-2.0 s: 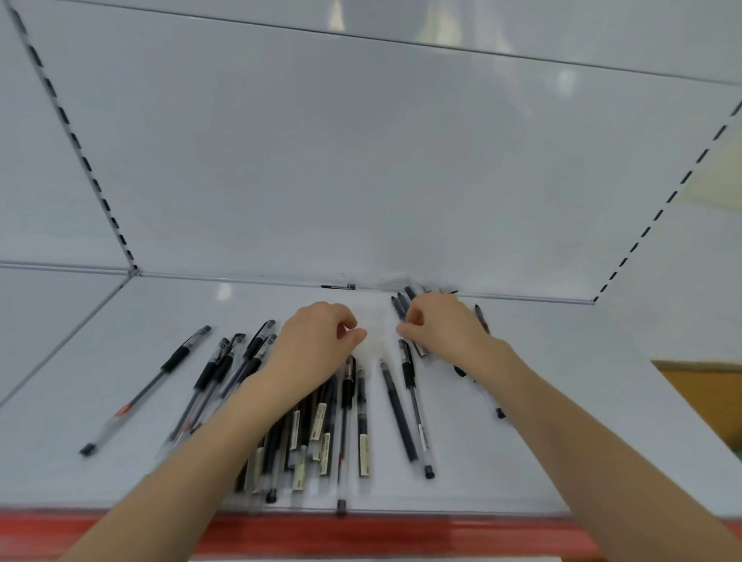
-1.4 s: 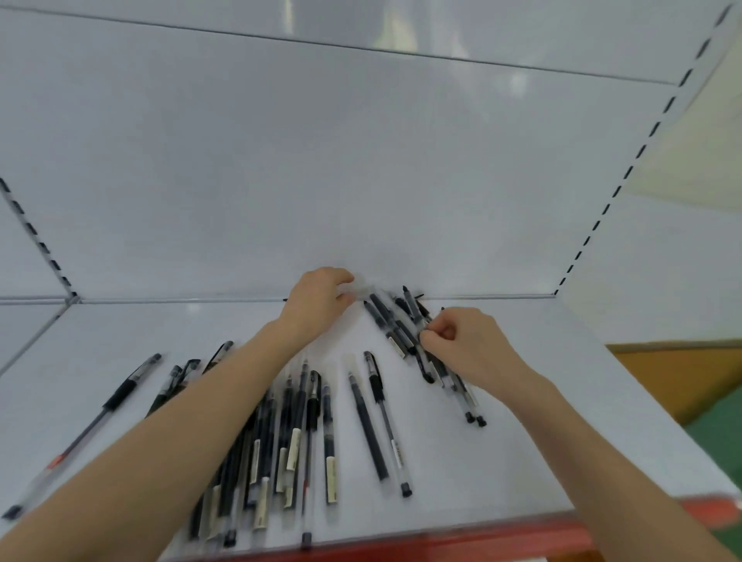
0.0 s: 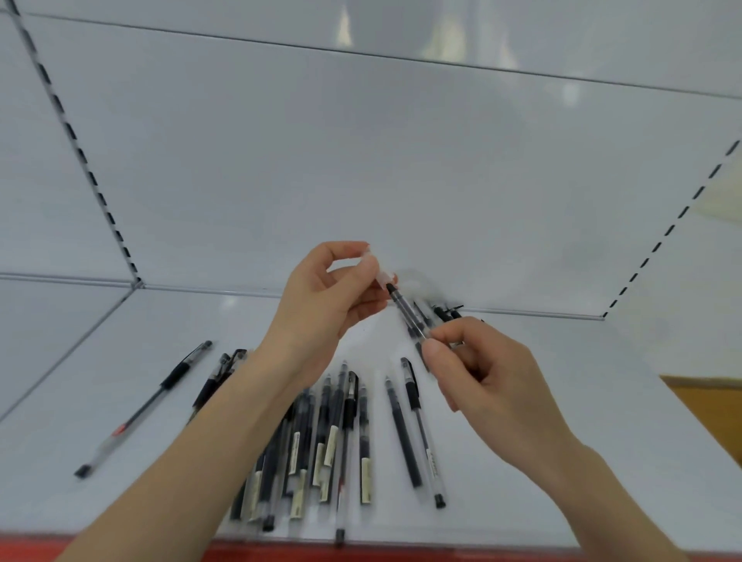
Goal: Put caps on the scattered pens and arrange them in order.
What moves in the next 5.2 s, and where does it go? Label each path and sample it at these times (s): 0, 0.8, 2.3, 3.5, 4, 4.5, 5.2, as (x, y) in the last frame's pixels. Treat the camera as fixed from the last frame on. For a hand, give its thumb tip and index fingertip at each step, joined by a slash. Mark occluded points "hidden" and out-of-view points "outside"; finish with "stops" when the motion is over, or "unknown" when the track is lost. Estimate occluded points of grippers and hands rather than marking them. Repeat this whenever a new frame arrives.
black pen with barcode label: (420, 327) (397, 415) (392, 457) stops
black pen with barcode label: hidden (421, 344) (479, 346) (442, 342) (434, 350) (391, 432) (417, 441)
black pen with barcode label: hidden hidden hidden hidden hidden (448, 339) (454, 316)
translucent pen cap: (378, 271) (375, 357) (391, 403) stops
translucent pen cap: hidden hidden (408, 291) (379, 289) (399, 304) (375, 377) (405, 389)
left hand: (374, 256)/(374, 249) (374, 329)/(372, 334) (397, 290)/(397, 288) (374, 283)/(388, 265) (395, 291)/(404, 273) (379, 345)/(374, 336) (363, 303)/(369, 291)
right hand: (419, 343)/(425, 360) (441, 348)/(447, 367) (475, 367)/(479, 358) (435, 347)/(441, 370) (425, 352)/(429, 378) (449, 333)/(452, 342) (459, 316)/(441, 304)

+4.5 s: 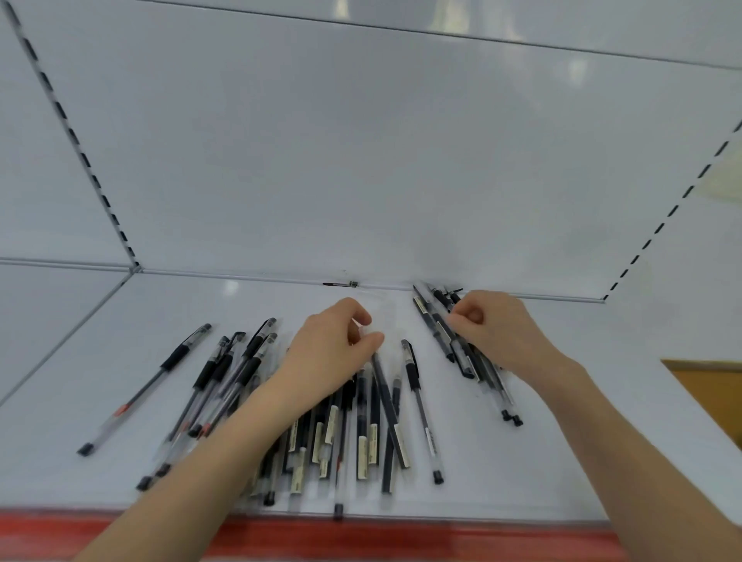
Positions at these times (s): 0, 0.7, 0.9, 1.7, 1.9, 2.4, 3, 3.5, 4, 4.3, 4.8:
black pen with barcode label: (390, 411) (417, 421) stops
black pen with barcode label: (446, 321) (453, 298) (470, 301) (424, 342) (436, 325) (422, 332) (432, 370) (410, 427) stops
black pen with barcode label: hidden (433, 316) (433, 316) (433, 316) (433, 316) (433, 316) (433, 316) (436, 318) (441, 310) (473, 310) (508, 334)
translucent pen cap: (373, 357) (403, 369) (403, 369) (403, 369) (403, 369) (403, 369) hidden hidden hidden hidden hidden
translucent pen cap: hidden hidden (376, 289) (367, 251) (359, 262) (372, 267) (394, 304) (400, 378) stops
left hand: (377, 327)/(372, 318) (362, 286)/(368, 275) (371, 288)/(374, 285) (358, 233)/(360, 226) (363, 251)/(380, 230) (370, 257)/(376, 237) (394, 285)/(396, 281) (392, 331)/(387, 319) (371, 315)/(374, 314) (391, 290)/(402, 283) (424, 287)/(418, 293)
right hand: (448, 316)/(451, 324) (458, 298)/(440, 286) (467, 300)/(460, 283) (396, 313)/(387, 332) (414, 295)/(402, 313) (406, 318)/(398, 349) (407, 339)/(406, 372) (437, 318)/(444, 325) (443, 314)/(447, 326) (473, 326)/(473, 330) (492, 355)/(500, 331)

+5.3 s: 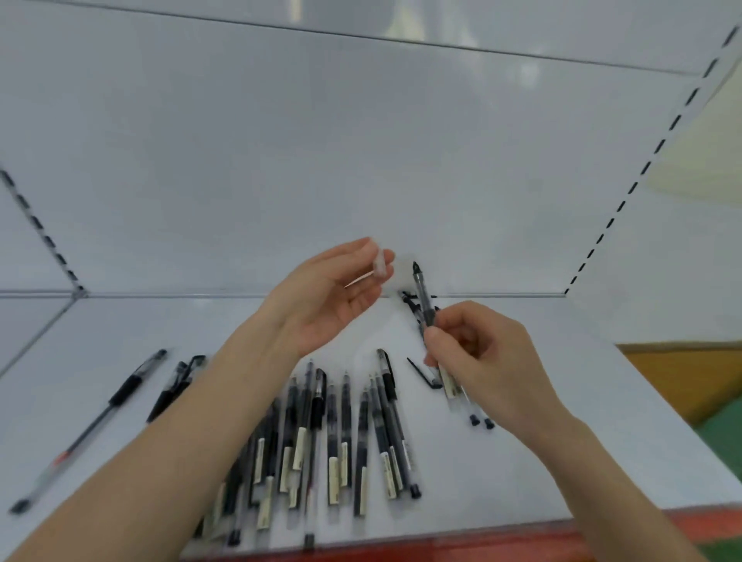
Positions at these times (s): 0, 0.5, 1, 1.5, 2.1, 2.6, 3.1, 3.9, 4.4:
black pen with barcode label: (432, 328) (388, 356) (393, 361) (369, 428) (383, 438) stops
clear gel pen with black grip: hidden hidden hidden (447, 368) (447, 368) (447, 368) (441, 369) (429, 361) (356, 339)
translucent pen cap: (379, 260) (332, 260) (358, 289) (353, 373) (359, 385) hidden hidden hidden hidden
clear pen cap with black clip: (424, 374) (424, 374) (424, 374) (424, 374) (442, 346) (508, 354) (498, 356) (495, 336) (444, 281)
left hand: (378, 243)/(381, 240) (328, 255)/(328, 240) (358, 288)/(353, 270) (359, 343)/(346, 338) (358, 329)/(356, 328) (445, 313)/(434, 317) (428, 324)/(416, 323) (434, 306)/(426, 319) (400, 303)/(408, 304)
right hand: (421, 330)/(427, 342) (380, 353)/(379, 361) (381, 348)/(390, 381) (440, 343)/(445, 355) (439, 338)/(446, 338) (503, 356)/(516, 355) (496, 359)/(507, 360) (501, 329)/(496, 334) (465, 258)/(462, 251)

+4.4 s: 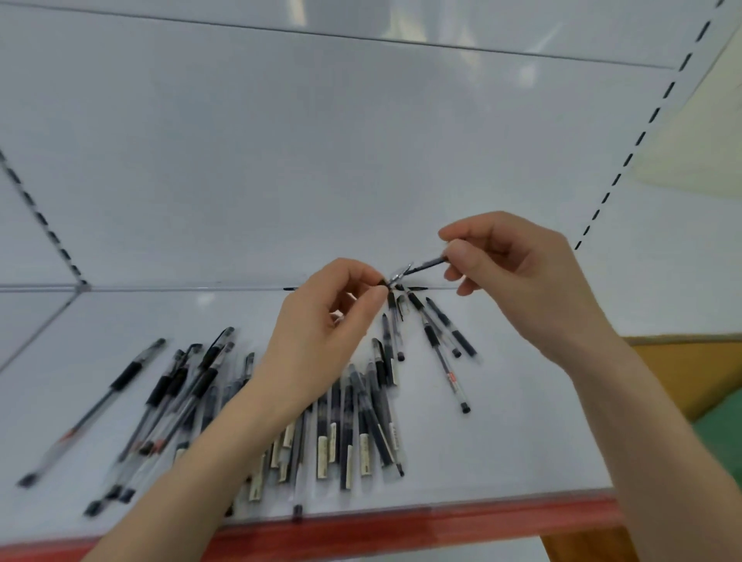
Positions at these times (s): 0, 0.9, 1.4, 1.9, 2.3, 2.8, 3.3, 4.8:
clear gel pen with black grip: (339, 317) (327, 350) (315, 372) (284, 385) stops
clear gel pen with black grip: (444, 363) (444, 363) (444, 363) (434, 345) (468, 349) (478, 347) (424, 339) (338, 403)
clear pen cap with black clip: (424, 267) (385, 308) (356, 344) (315, 336) stops
clear pen cap with black clip: hidden hidden (400, 307) (400, 307) (401, 294) (404, 287) (367, 234) (324, 333)
left hand: (384, 288)/(391, 288) (370, 319)/(382, 312) (344, 347)/(346, 350) (331, 311)/(329, 307) (404, 292)/(394, 299) (402, 285)/(401, 296) (365, 227)/(373, 212) (339, 315)/(331, 315)
right hand: (445, 244)/(440, 236) (397, 286)/(389, 285) (427, 339)/(435, 346) (428, 343)/(425, 336) (461, 341)/(460, 342) (470, 342)/(467, 341) (402, 313)/(395, 317) (410, 315)/(412, 328)

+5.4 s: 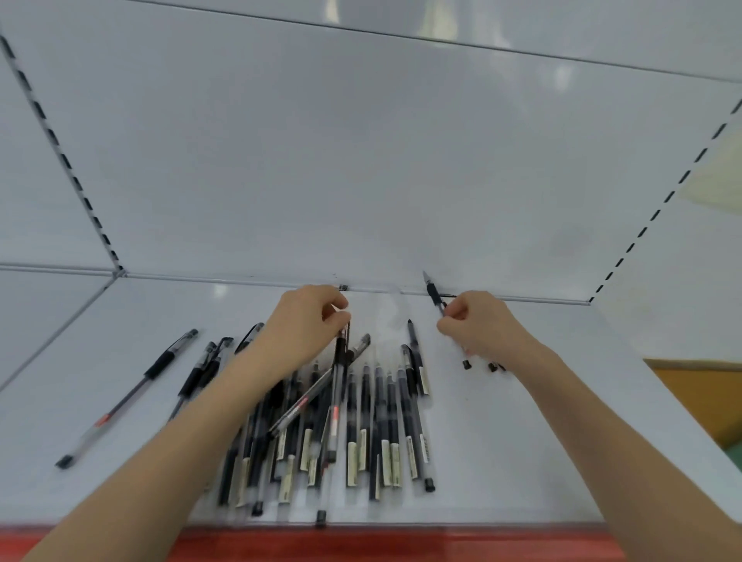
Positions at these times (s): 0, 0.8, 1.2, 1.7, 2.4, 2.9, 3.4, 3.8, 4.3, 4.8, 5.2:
clear gel pen with black grip: (337, 394) (375, 403) (375, 403) (375, 403) (375, 403) hidden hidden hidden hidden hidden hidden
clear gel pen with black grip: (445, 319) (456, 340) (444, 334) (424, 343) (405, 376) (373, 417) hidden hidden hidden hidden hidden
black pen with barcode label: (419, 357) (419, 357) (419, 357) hidden hidden (424, 358) (482, 332) (498, 339) (456, 313) (432, 333) (443, 340)
clear pen cap with black clip: (344, 329) (376, 345) (376, 345) (376, 345) (376, 345) hidden hidden hidden hidden hidden hidden
clear pen cap with black clip: (336, 287) (342, 285) (369, 250) (386, 266) (388, 304) (375, 358) hidden hidden hidden hidden hidden
translucent pen cap: hidden hidden hidden hidden hidden hidden (397, 301) (417, 281) (379, 267) (375, 266) (382, 268)
left hand: (344, 306)/(347, 299) (340, 280)/(337, 282) (361, 234)/(367, 228) (376, 252)/(382, 240) (384, 289)/(389, 283) (381, 319)/(379, 307) (410, 313)/(391, 303) (421, 287)/(428, 272) (377, 261)/(390, 240) (373, 269)/(381, 247) (373, 272)/(373, 256)
right hand: (442, 323)/(452, 329) (449, 339)/(450, 336) (430, 322)/(426, 320) (405, 329)/(396, 325) (422, 340)/(416, 355) (422, 357)/(434, 351) (473, 335)/(475, 336) (490, 338)/(487, 339) (448, 314)/(435, 311) (426, 337)/(414, 336) (438, 339)/(424, 340)

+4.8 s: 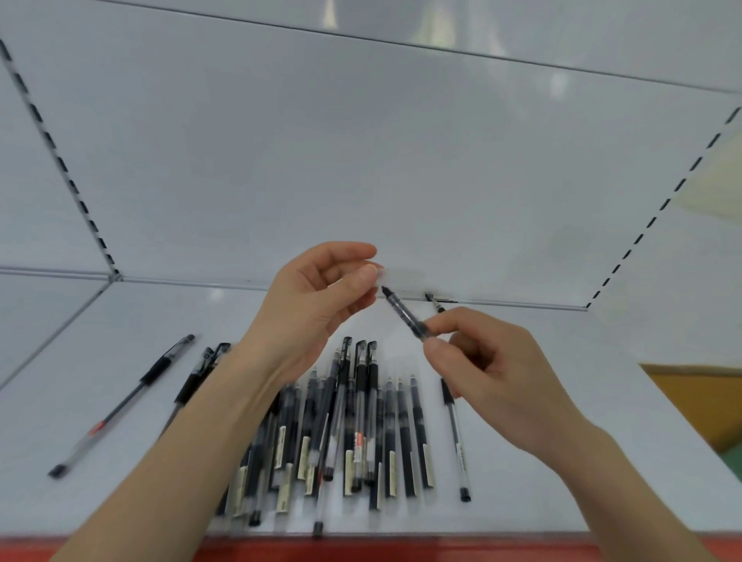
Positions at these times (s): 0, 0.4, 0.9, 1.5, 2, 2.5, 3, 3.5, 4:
black pen with barcode label: (431, 342) (442, 349) (433, 356) (439, 366) (403, 413) stops
clear gel pen with black grip: (457, 327) (457, 327) (457, 327) (457, 327) (461, 338) (495, 331) (508, 344) (468, 332) (456, 356)
translucent pen cap: (373, 273) (381, 276) (380, 293) (395, 312) (381, 365) stops
translucent pen cap: hidden hidden hidden hidden (396, 305) (402, 294) (407, 284) (393, 272) (383, 281)
left hand: (371, 276)/(379, 254) (371, 279)/(371, 263) (379, 280)/(386, 258) (388, 289)/(392, 283) (381, 327)/(376, 323) (398, 288)/(380, 286) (402, 283)/(404, 288) (378, 267)/(392, 270) (367, 266)/(377, 251)
right hand: (424, 344)/(412, 344) (436, 347)/(423, 348) (422, 353)/(416, 366) (423, 348)/(423, 378) (456, 330)/(465, 333) (484, 319)/(484, 325) (502, 337)/(498, 335) (461, 334)/(458, 334) (448, 352)/(444, 371)

